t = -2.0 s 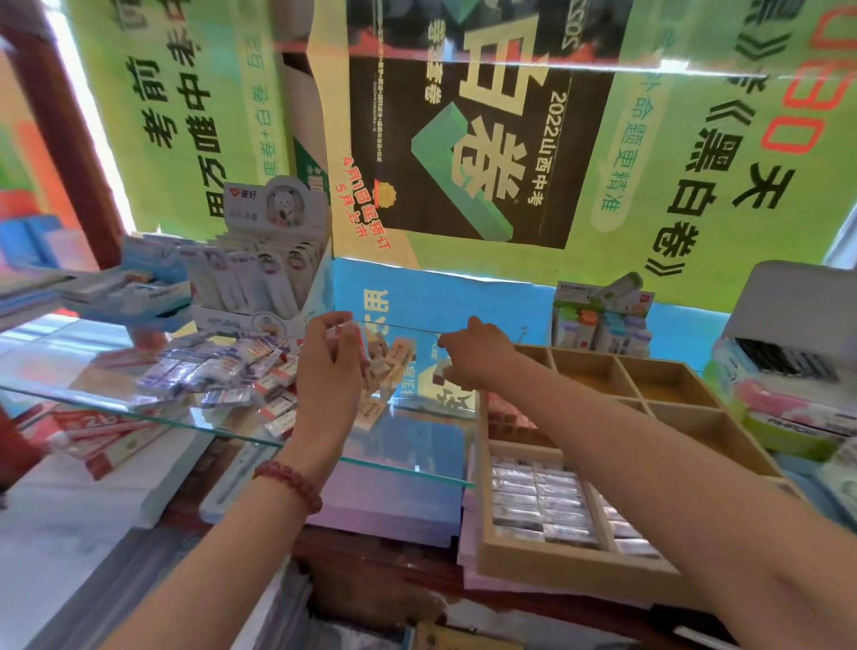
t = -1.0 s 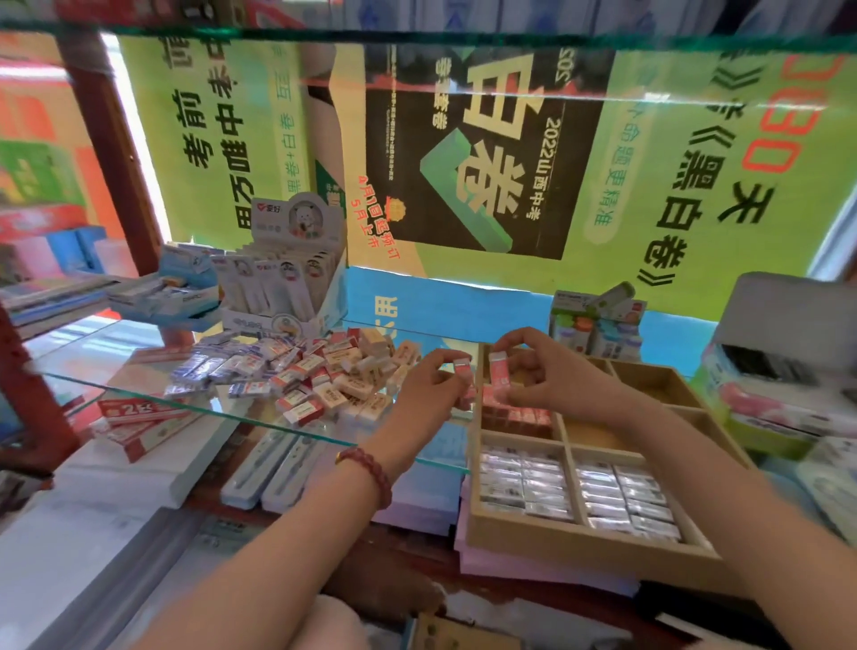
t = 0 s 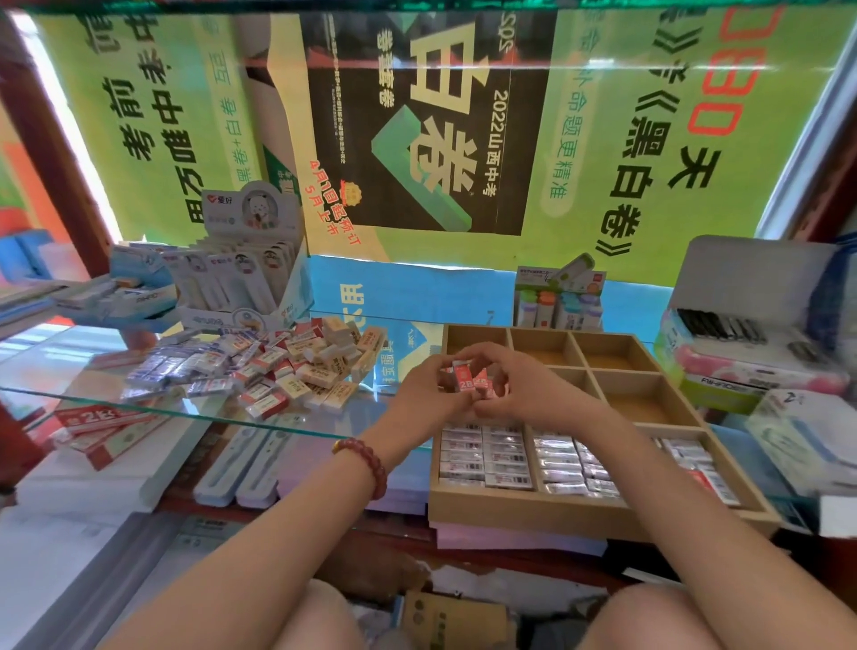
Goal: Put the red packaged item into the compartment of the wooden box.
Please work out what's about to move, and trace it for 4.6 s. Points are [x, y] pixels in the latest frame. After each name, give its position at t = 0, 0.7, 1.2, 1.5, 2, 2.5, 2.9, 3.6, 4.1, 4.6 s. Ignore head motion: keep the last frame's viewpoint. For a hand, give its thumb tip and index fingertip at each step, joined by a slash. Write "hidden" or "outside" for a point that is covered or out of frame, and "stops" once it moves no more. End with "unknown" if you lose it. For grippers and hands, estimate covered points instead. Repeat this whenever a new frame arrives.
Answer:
red packaged eraser: [463, 377] [480, 382] stops
red packaged eraser: hidden hidden hidden hidden [479, 358] [495, 361] [536, 332] [516, 375] [517, 374] [449, 392]
left hand: [477, 392]/[462, 357] [444, 386]/[451, 363] [433, 367]/[429, 333] [427, 357]/[425, 358] [477, 378]/[468, 322] [499, 380]/[468, 309] [509, 353]/[498, 304] [503, 387]/[506, 381] [479, 385]/[494, 375] [446, 393]/[460, 370]
right hand: [464, 406]/[452, 357] [499, 399]/[495, 343] [520, 365]/[499, 347] [525, 361]/[505, 359] [473, 395]/[476, 334] [483, 386]/[467, 331] [509, 352]/[516, 328] [497, 393]/[510, 377] [521, 356]/[517, 353] [534, 398]/[536, 400]

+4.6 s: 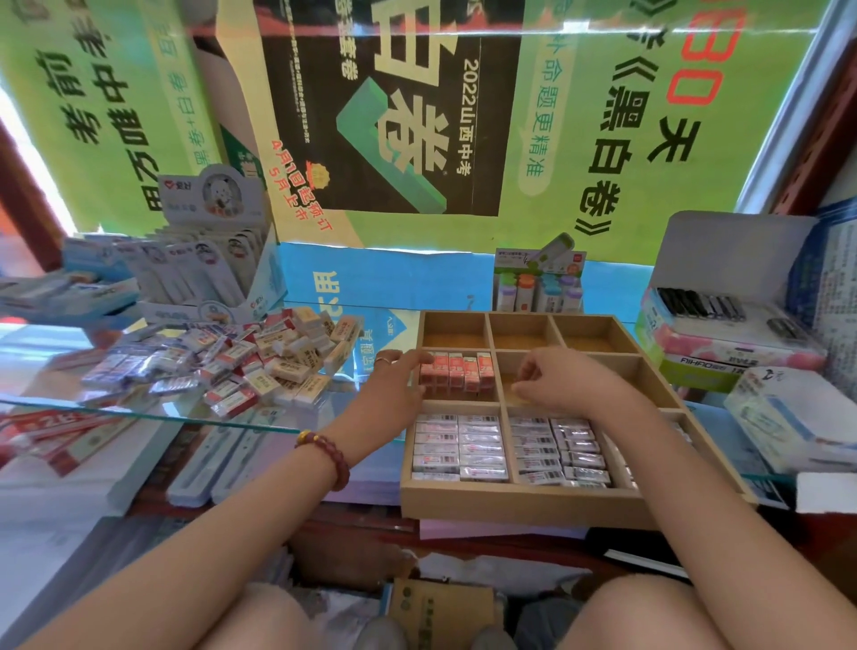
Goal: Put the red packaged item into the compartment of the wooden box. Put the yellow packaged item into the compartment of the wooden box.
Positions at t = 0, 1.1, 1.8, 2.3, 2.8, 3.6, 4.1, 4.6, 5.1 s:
wooden compartment box: [552, 413] [495, 425] stops
pair of yellow packaged erasers: hidden hidden hidden [292, 381] [370, 332] [390, 313] [421, 314] [412, 337] [428, 326]
left hand: [421, 383]/[435, 359] [369, 395]/[386, 409] [275, 398]/[301, 367] [290, 387]/[301, 362] [376, 331]/[374, 315] [372, 300]/[385, 278] [401, 316]/[412, 306] [408, 306]/[425, 316] [417, 303]/[417, 287]
right hand: [510, 385]/[514, 387] [436, 421]/[452, 426] [360, 356]/[374, 376] [400, 346]/[410, 368] [378, 368]/[378, 316] [410, 313]/[404, 307] [430, 300]/[425, 291] [408, 345]/[415, 278] [421, 332]/[422, 305]

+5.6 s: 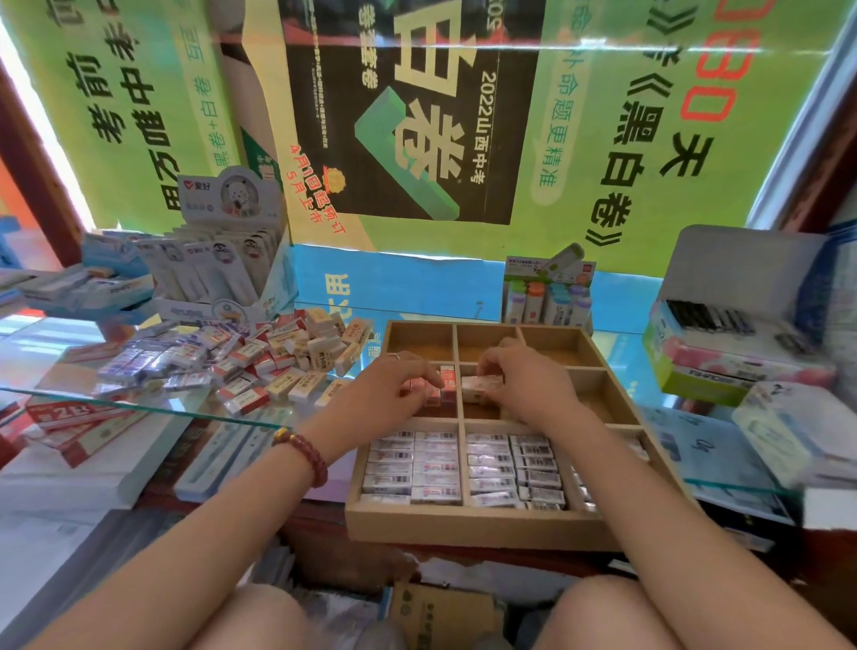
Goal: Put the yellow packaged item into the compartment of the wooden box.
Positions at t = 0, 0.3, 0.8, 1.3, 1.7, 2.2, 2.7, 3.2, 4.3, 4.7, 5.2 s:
yellow packaged eraser: hidden hidden hidden [314, 389] [318, 391] [310, 384] [321, 352] [422, 300] [486, 372] [483, 391] [481, 394]
yellow packaged eraser: hidden hidden hidden hidden hidden hidden [311, 332] [366, 324] [440, 368] [480, 382] [477, 383]
left hand: [429, 386]/[445, 385] [426, 388]/[442, 386] [335, 369]/[352, 357] [311, 393]/[312, 386] [328, 399]/[314, 382] [304, 388]/[298, 369] [320, 368]/[306, 348] [386, 328]/[373, 280] [459, 368]/[467, 340] [439, 370]/[453, 361] [387, 375]/[400, 371]
right hand: [478, 385]/[474, 369] [478, 386]/[481, 367] [427, 345]/[428, 333] [386, 369]/[383, 366] [387, 371]/[384, 371] [384, 372]/[380, 373] [381, 357]/[372, 340] [418, 317]/[425, 315] [486, 386]/[482, 364] [486, 403]/[489, 370] [473, 377]/[478, 359]

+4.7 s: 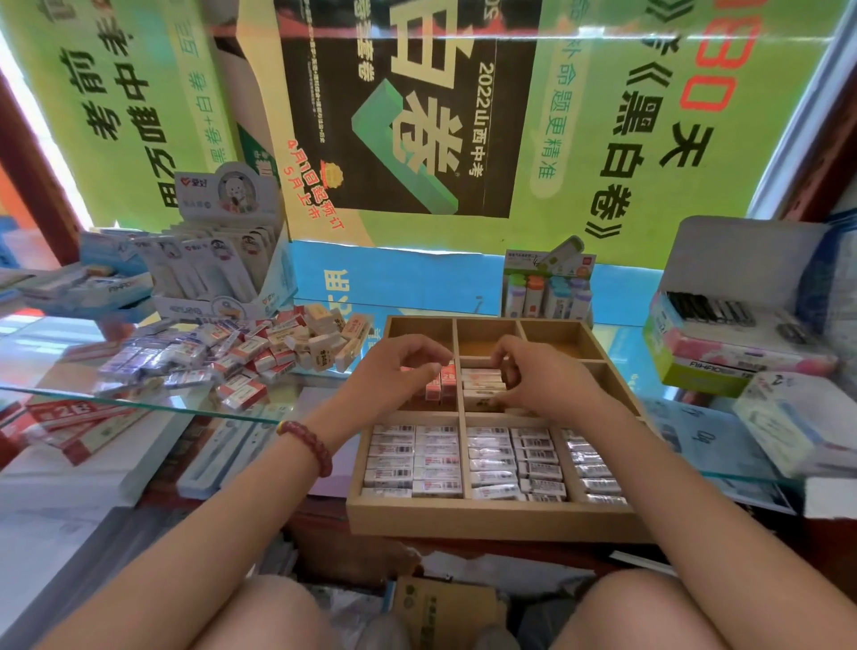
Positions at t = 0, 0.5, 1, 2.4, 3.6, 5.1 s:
pair of yellow packaged erasers: hidden hidden [323, 341] [373, 332] [432, 331] [478, 378]
left hand: [439, 364]/[453, 355] [387, 369]/[400, 365] [320, 348]/[316, 329] [393, 346]/[394, 301] [434, 314]/[430, 300] [347, 365]/[357, 353]
right hand: [487, 397]/[490, 364] [473, 370]/[478, 352] [388, 382]/[387, 383] [403, 313]/[387, 339] [435, 342]/[444, 329] [444, 354]/[445, 361]

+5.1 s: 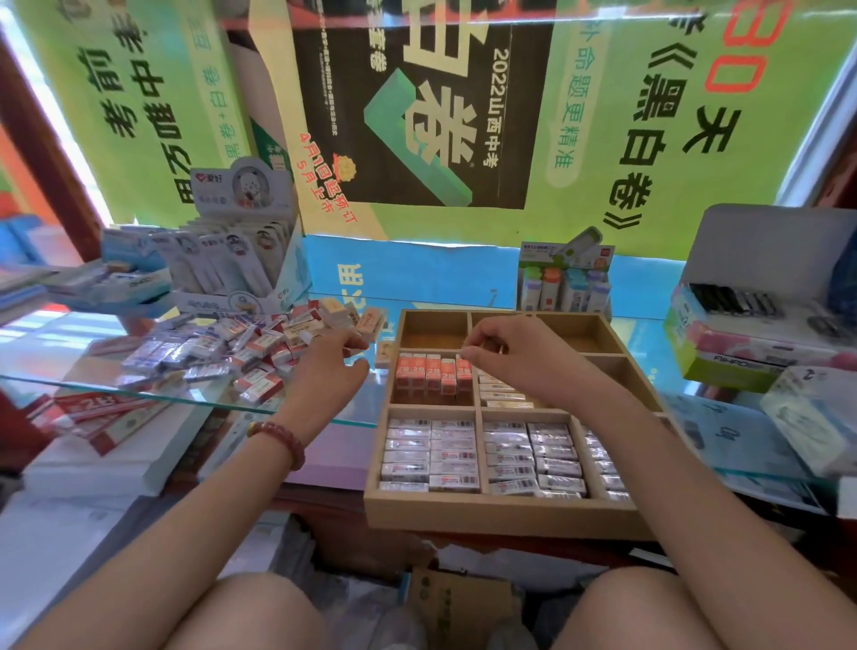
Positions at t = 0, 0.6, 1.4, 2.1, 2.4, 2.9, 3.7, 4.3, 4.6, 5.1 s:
yellow packaged eraser: [384, 354] [384, 354] [383, 355] [440, 325] [501, 309] [569, 309] [543, 360] [554, 350] [539, 324] [509, 337]
yellow packaged eraser: hidden hidden hidden [434, 350] [465, 304] [490, 364] [495, 372] [495, 358] [487, 331] [490, 320]
left hand: [362, 359]/[371, 347] [312, 353]/[326, 331] [389, 365]/[389, 345] [440, 364]/[444, 279] [483, 331]/[468, 284] [504, 386]/[506, 371] [510, 396]/[518, 374] [518, 368]/[518, 363] [507, 336]/[498, 325] [503, 310]/[509, 316]
right hand: [459, 348]/[460, 355] [409, 370]/[410, 375] [430, 360]/[430, 368] [449, 297]/[433, 335] [505, 289]/[493, 308] [572, 282]/[564, 299] [545, 348]/[553, 353] [556, 337]/[563, 343] [553, 323]/[542, 314] [504, 330]/[515, 329]

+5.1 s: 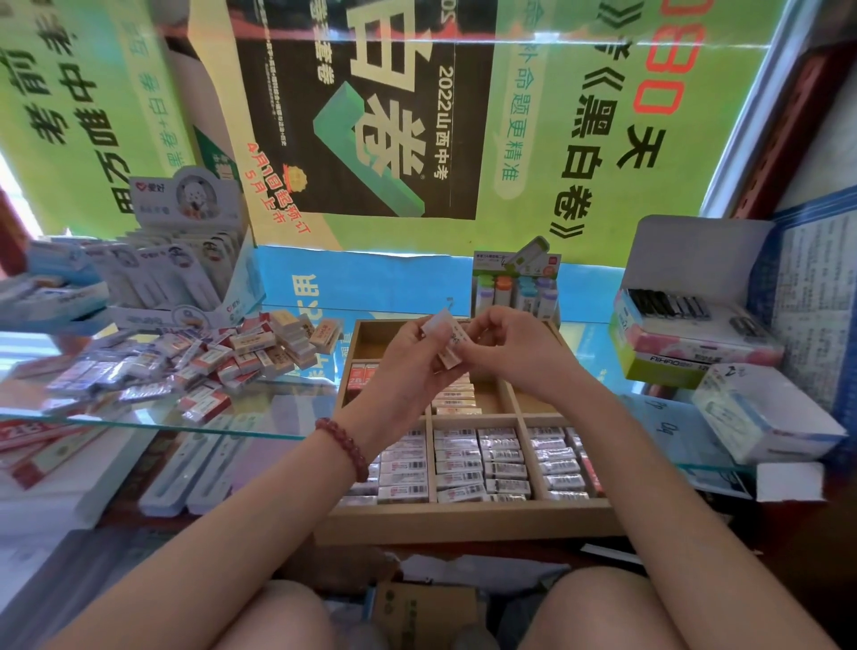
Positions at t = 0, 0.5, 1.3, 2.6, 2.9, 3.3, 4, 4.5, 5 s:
yellow packaged eraser: [454, 346] [466, 343] [485, 388] hidden hidden hidden hidden [491, 390] hidden
yellow packaged eraser: [439, 330] [451, 329] [477, 388] hidden hidden hidden hidden [480, 390] hidden
yellow packaged eraser: hidden hidden hidden hidden hidden [254, 348] [341, 338] [486, 322] [477, 379]
left hand: [450, 320]/[458, 325] [459, 326]/[466, 319] [444, 369]/[456, 361] [286, 375]/[298, 356] [267, 382]/[282, 352] [260, 379]/[283, 371] [323, 343]/[310, 336] [445, 364]/[449, 360] [455, 390]/[463, 380]
right hand: [451, 339]/[462, 337] [457, 345]/[465, 348] [473, 399]/[496, 364] [374, 410]/[368, 391] [349, 419]/[342, 406] [378, 415]/[372, 406] [373, 367]/[368, 345] [485, 301]/[490, 306] [463, 351]/[472, 345]

